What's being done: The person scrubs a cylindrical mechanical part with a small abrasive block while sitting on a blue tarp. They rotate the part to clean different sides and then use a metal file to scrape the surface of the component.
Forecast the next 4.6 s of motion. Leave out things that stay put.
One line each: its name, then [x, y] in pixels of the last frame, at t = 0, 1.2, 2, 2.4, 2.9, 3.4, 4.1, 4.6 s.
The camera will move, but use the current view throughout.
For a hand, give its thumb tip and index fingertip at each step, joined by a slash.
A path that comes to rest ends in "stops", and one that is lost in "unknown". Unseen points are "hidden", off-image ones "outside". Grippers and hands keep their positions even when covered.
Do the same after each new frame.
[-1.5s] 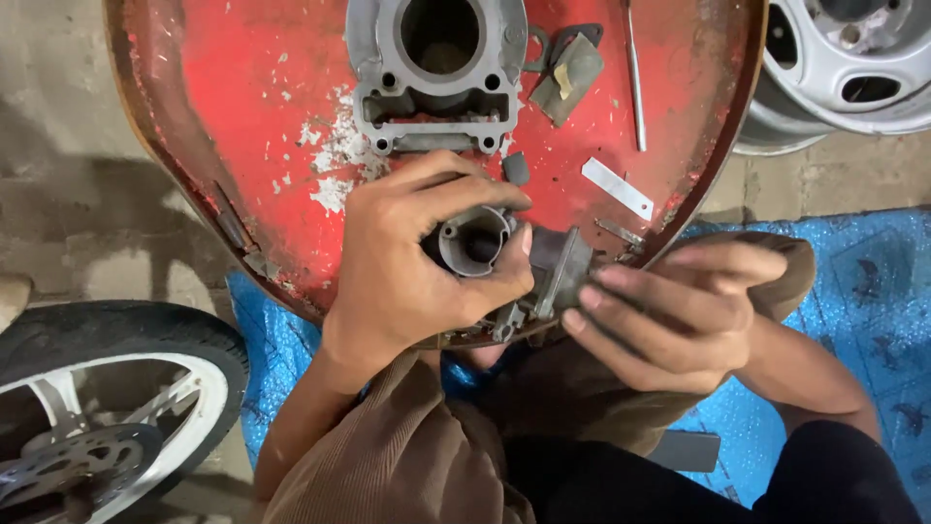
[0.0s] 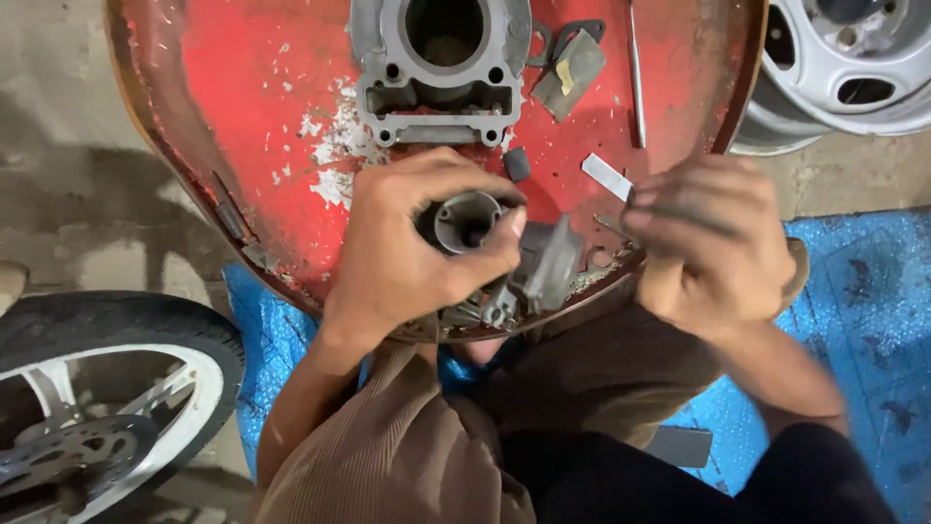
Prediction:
grey metal carburetor: [502, 255] [488, 247] [484, 239] [482, 236] [488, 240] [488, 242] [497, 245] [499, 258]
small tan-backed sandpaper piece: [662, 226] [564, 257] [573, 245] [571, 261] [580, 263] [579, 266] [583, 279] [605, 243]
left hand: [511, 230]/[514, 195] [483, 219]/[470, 189] [484, 205]/[472, 184] [485, 204]/[469, 181] [499, 215]/[479, 187] [502, 212]/[476, 194] [508, 221]/[482, 193] [522, 234]/[499, 203]
right hand: [643, 230]/[628, 221] [521, 337]/[563, 238] [565, 259]/[600, 213] [535, 263]/[586, 192] [541, 262]/[580, 209] [541, 263]/[580, 203] [553, 276]/[596, 198] [572, 257]/[636, 182]

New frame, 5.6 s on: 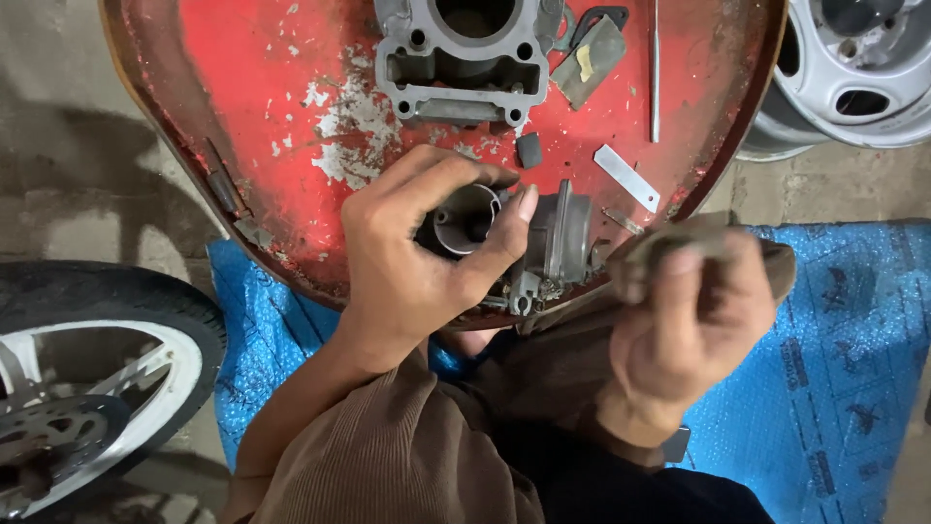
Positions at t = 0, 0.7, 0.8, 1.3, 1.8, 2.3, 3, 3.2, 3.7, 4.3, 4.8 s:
grey metal carburetor: [512, 240] [517, 239] [518, 242] [515, 245] [515, 245] [512, 247] [507, 240] [514, 241] [519, 251] [525, 257] [521, 260]
small tan-backed sandpaper piece: [647, 259] [611, 268] [614, 271] [611, 272] [610, 287] [608, 280] [609, 277] [617, 271] [637, 252] [645, 241] [661, 222]
left hand: [524, 211]/[503, 181] [542, 222]/[509, 183] [536, 223]/[511, 182] [533, 221]/[511, 186] [534, 225]/[511, 189] [532, 226]/[508, 191] [531, 228]/[504, 177] [540, 232]/[512, 174] [560, 246]/[535, 184] [558, 259]/[542, 200] [551, 258]/[540, 198]
right hand: [666, 247]/[670, 255] [580, 273]/[630, 217] [577, 271]/[615, 190] [579, 281]/[597, 208] [576, 287]/[600, 208] [575, 285]/[598, 209] [573, 269]/[593, 200] [584, 266]/[601, 199] [606, 265]/[616, 210] [611, 234]/[608, 209] [668, 206]/[754, 174]

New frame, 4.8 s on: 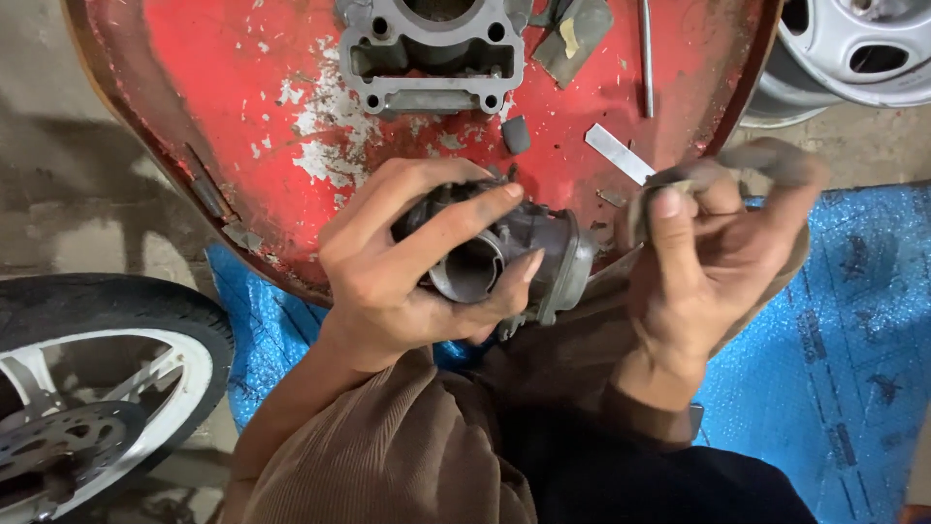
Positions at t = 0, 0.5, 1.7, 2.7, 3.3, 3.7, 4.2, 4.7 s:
grey metal carburetor: [499, 255] [501, 254] [521, 245] [520, 247] [527, 251] [526, 248] stops
small tan-backed sandpaper piece: [650, 207] [625, 249] [650, 169] [614, 236] [632, 241] [644, 244] [659, 248] [602, 299]
left hand: [532, 251]/[514, 189] [532, 259]/[520, 196] [556, 241]/[551, 166] [576, 248]/[554, 168] [556, 226]/[548, 177] [555, 225]/[547, 175] [549, 217]/[541, 165] [553, 218]/[543, 165]
right hand: [657, 190]/[745, 151] [630, 265]/[640, 215] [671, 188]/[643, 186] [615, 245]/[615, 252] [604, 305]/[600, 271] [581, 252]/[583, 292] [654, 232]/[706, 235] [600, 320]/[601, 277]

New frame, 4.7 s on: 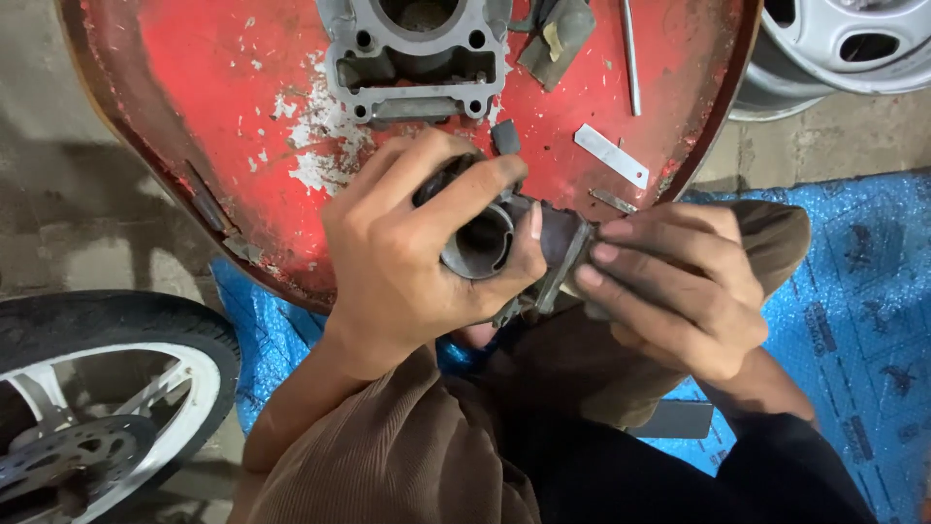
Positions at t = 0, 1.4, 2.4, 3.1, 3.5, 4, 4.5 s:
grey metal carburetor: [508, 239] [504, 243] [500, 261] [499, 264] [512, 252] [513, 250] [511, 240]
left hand: [534, 214]/[520, 163] [532, 226]/[523, 176] [516, 264]/[514, 208] [521, 265]/[516, 207] [538, 230]/[533, 181] [538, 228]/[533, 176] [539, 220]/[534, 166]
right hand: [588, 313]/[587, 270] [577, 277]/[578, 290] [589, 287]/[581, 268] [574, 314]/[575, 282] [586, 281]/[586, 298] [582, 289]/[572, 273] [581, 249]/[573, 261]

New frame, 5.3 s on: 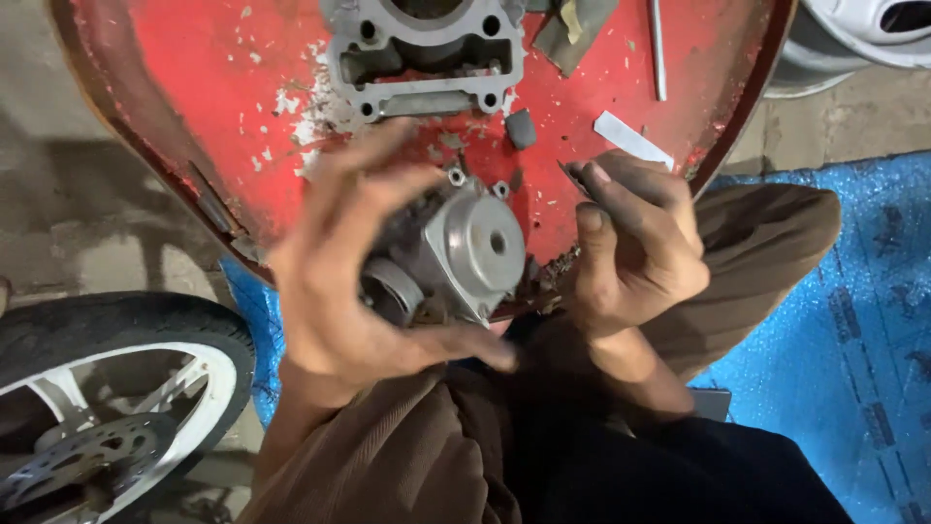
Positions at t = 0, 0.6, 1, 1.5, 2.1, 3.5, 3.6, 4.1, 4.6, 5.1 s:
grey metal carburetor: [444, 255] [437, 261] [437, 261] [451, 262] [462, 265] [471, 274] [470, 263] [471, 254] stops
small tan-backed sandpaper piece: [577, 179] hidden hidden hidden hidden [547, 263] [541, 310] [544, 274] [534, 235] [526, 253]
left hand: [530, 342]/[434, 174] [508, 318]/[469, 183] [460, 274]/[467, 186] [473, 269]/[479, 197] [485, 271]/[491, 200] [487, 273]/[492, 206] [484, 267]/[488, 200] [474, 248]/[478, 188] [470, 232]/[475, 179] [464, 227]/[472, 178]
right hand: [580, 205]/[591, 180] [523, 268]/[507, 247] [526, 289]/[497, 269] [540, 282]/[509, 277] [555, 270]/[524, 240] [554, 303]/[544, 283] [554, 323]/[542, 310] [545, 283]/[549, 272] [538, 280]/[534, 268] [532, 291]/[514, 256]

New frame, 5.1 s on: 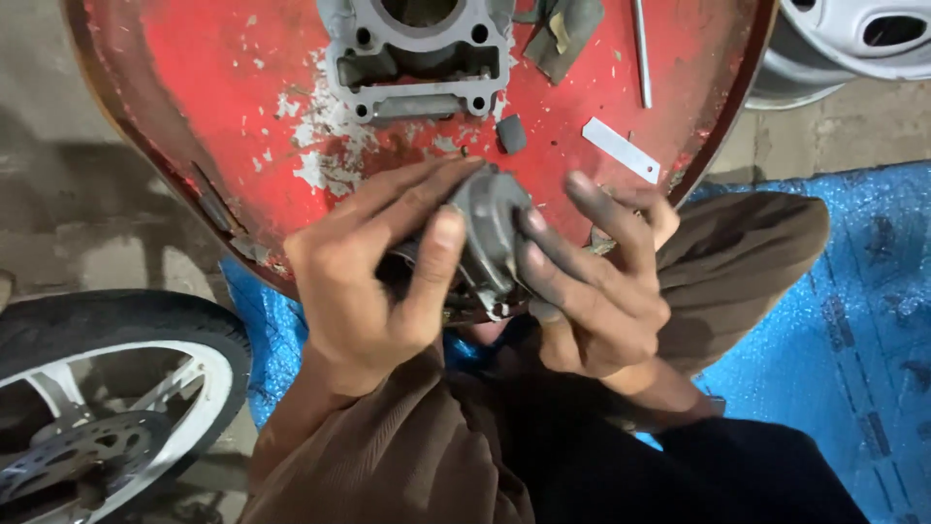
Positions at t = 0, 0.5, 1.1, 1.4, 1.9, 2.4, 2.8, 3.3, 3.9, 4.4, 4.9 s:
grey metal carburetor: [465, 245] [470, 245] [476, 246] [473, 246] [477, 252] [485, 255] [471, 251] [469, 237] [463, 232] [466, 230] [492, 230]
small tan-backed sandpaper piece: [524, 240] [507, 227] [546, 243] [547, 249] [532, 203] [540, 221] [545, 234] [614, 195] [647, 53] stops
dark grey sandpaper piece: hidden hidden hidden hidden hidden hidden hidden hidden hidden [690, 123] [686, 170]
left hand: [461, 216]/[470, 167] [474, 223]/[482, 169] [472, 226]/[478, 175] [476, 227]/[482, 175] [487, 241]/[488, 184] [498, 246]/[492, 186] [473, 236]/[479, 184] [443, 214]/[464, 172] [436, 211]/[462, 169] [437, 209]/[465, 166] [470, 213]/[491, 165]
right hand: [530, 283]/[512, 248] [545, 342]/[501, 247] [582, 368]/[538, 210] [571, 382]/[543, 242] [577, 305]/[532, 173] [572, 286]/[527, 144] [567, 356]/[525, 210] [589, 241]/[575, 198] outside [705, 138]/[710, 115] [724, 161]/[713, 158]

